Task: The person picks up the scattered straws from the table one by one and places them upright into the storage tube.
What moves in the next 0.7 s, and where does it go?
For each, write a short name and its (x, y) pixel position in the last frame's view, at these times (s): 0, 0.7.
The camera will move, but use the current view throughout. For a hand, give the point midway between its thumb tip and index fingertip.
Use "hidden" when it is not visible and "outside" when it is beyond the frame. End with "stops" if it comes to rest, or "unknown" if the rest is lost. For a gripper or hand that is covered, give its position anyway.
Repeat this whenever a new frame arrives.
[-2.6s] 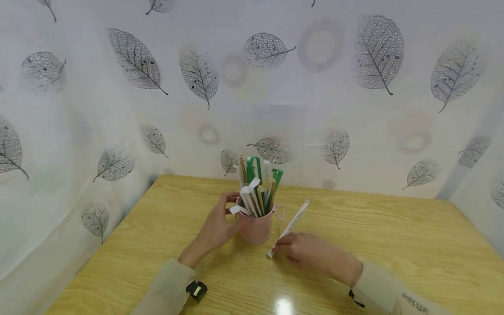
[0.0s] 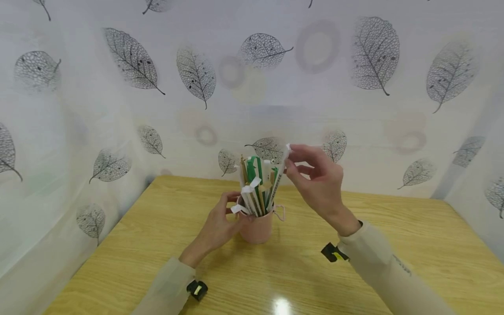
white paper-wrapped straw: (278, 179) (273, 194)
right hand: (289, 158) (279, 180)

